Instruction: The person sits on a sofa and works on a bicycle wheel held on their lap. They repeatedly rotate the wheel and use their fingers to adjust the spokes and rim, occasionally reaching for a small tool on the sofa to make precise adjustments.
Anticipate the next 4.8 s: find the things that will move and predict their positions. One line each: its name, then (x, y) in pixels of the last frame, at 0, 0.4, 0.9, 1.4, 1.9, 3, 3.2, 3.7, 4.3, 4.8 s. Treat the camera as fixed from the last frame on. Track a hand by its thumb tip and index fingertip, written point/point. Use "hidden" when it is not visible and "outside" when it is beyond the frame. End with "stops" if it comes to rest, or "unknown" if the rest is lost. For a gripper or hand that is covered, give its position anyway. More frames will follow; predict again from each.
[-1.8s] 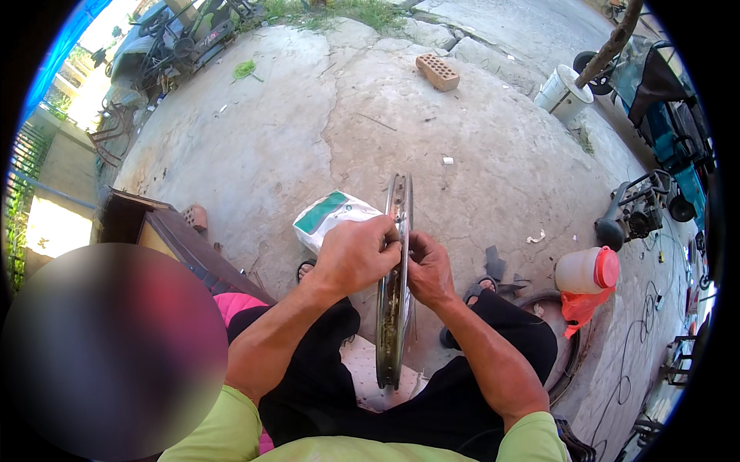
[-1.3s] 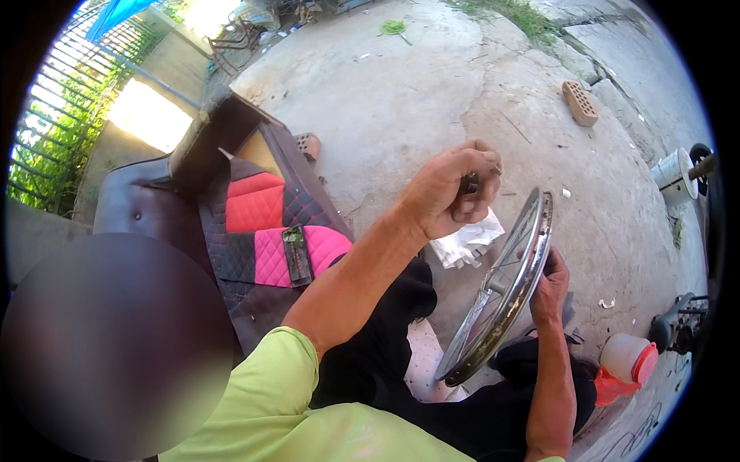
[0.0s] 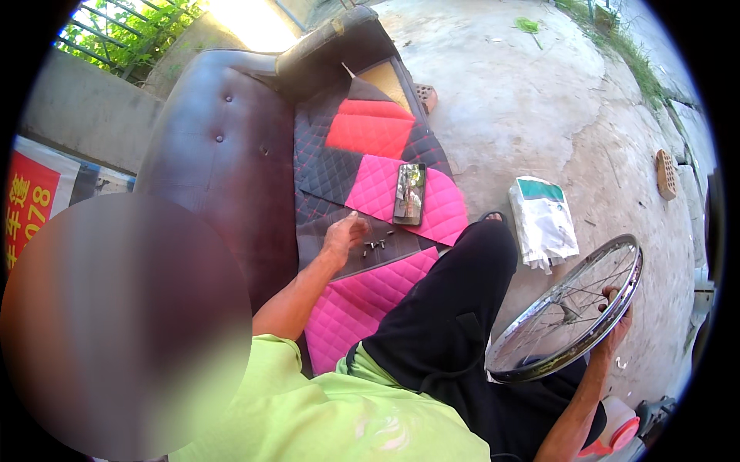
spoked metal bicycle wheel: (565, 310) (581, 310) (581, 295) (585, 296) (583, 295) (581, 299) (581, 299) (579, 301) (579, 293) (575, 301)
left hand: (353, 212)/(363, 221) (514, 169)/(521, 178) (617, 239)/(612, 223) (622, 246)/(620, 232) (619, 247)/(617, 235) (613, 246)/(611, 236) (613, 246)/(611, 236) (618, 251)/(615, 237) stops
right hand: (614, 293)/(610, 290) (605, 296)/(610, 288) (589, 293)/(595, 279) (603, 272)/(605, 265) (604, 272)/(601, 265) (602, 271)/(594, 261) (600, 271)/(595, 261) (600, 275)/(597, 267) stops

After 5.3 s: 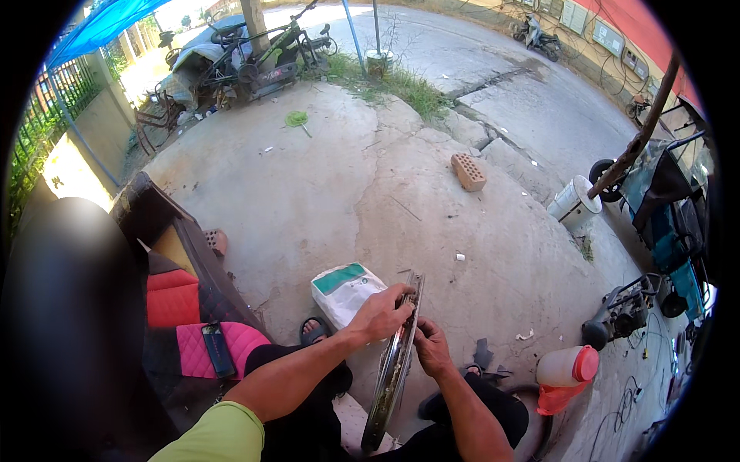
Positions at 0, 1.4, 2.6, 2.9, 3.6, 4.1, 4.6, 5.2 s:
spoked metal bicycle wheel: (394, 363) (397, 363) (399, 360) (388, 354) (410, 351) (404, 339) (396, 336) (406, 336)
left hand: (410, 304)/(409, 291) (407, 328)/(404, 320) (411, 293)/(406, 290) (391, 288)/(386, 287) (414, 308)/(413, 309) (409, 300)/(409, 298) (404, 296)/(403, 294) (400, 290)/(399, 290)
right hand: (410, 328)/(404, 324) (410, 329)/(401, 326) (277, 444)/(277, 419) (312, 437)/(302, 415) (412, 328)/(408, 321) (405, 329)/(409, 326) (399, 323)/(401, 314) (397, 324)/(393, 317)

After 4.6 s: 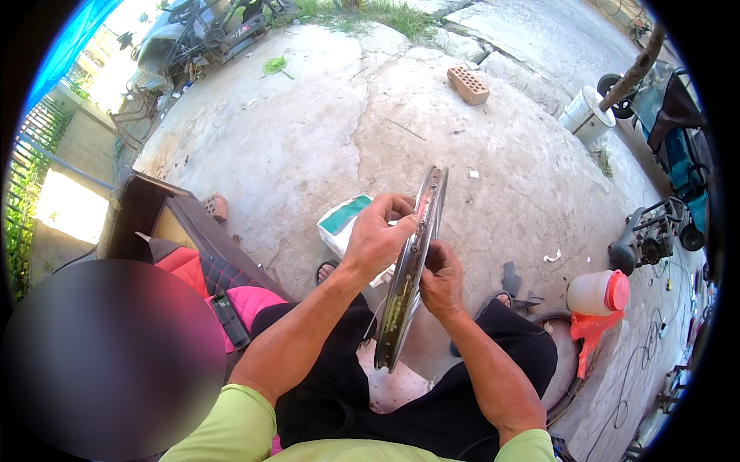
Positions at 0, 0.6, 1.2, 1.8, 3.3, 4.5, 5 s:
spoked metal bicycle wheel: (410, 270) (422, 268) (432, 271) (433, 271) (428, 273) (423, 272) (420, 275)
left hand: (413, 221)/(412, 218) (406, 214)/(405, 215) (406, 216)/(408, 217) (407, 218)/(408, 218) (403, 218)/(408, 215) (415, 214)/(415, 215) (426, 237)/(425, 228)
right hand: (413, 254)/(414, 243) (411, 255)/(405, 247) (414, 253)/(412, 243) (416, 254)/(415, 246) (432, 256)/(426, 247) (422, 263)/(414, 258) (424, 270)/(423, 259)

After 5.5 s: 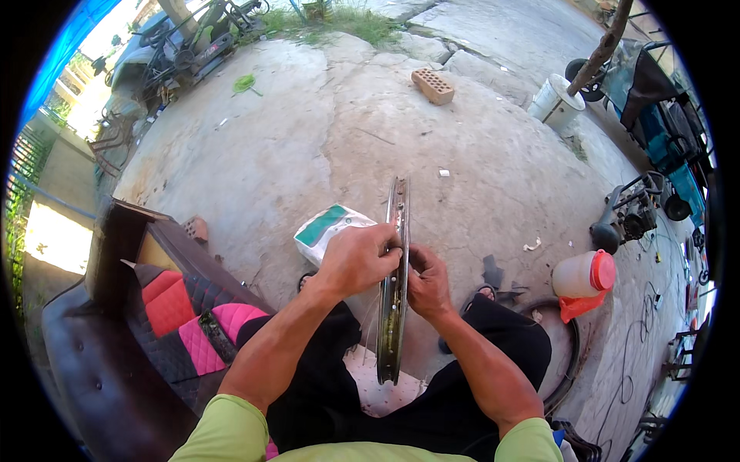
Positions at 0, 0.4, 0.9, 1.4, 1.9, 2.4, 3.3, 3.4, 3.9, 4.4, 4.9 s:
spoked metal bicycle wheel: (394, 282) (394, 282) (395, 282) (394, 282) (396, 284) (395, 284) (395, 284) (395, 284) (395, 284) (389, 289) (399, 297)
left hand: (395, 251)/(394, 241) (395, 254)/(393, 245) (397, 255)/(396, 247) (394, 255)/(395, 244) (399, 258)/(398, 249) (395, 256)/(395, 247) (396, 259)/(395, 252) (396, 260)/(396, 252) (374, 221)/(378, 223) (393, 227)/(383, 240) (406, 247)/(393, 259)
right hand: (398, 256)/(394, 248) (397, 257)/(397, 252) (397, 258)/(396, 251) (395, 262)/(396, 254) (399, 262)/(400, 253) (395, 265)/(398, 256) (396, 265)/(395, 256) (397, 264)/(396, 256) (395, 266)/(395, 258) (400, 254)/(403, 245) (412, 250)/(412, 244)

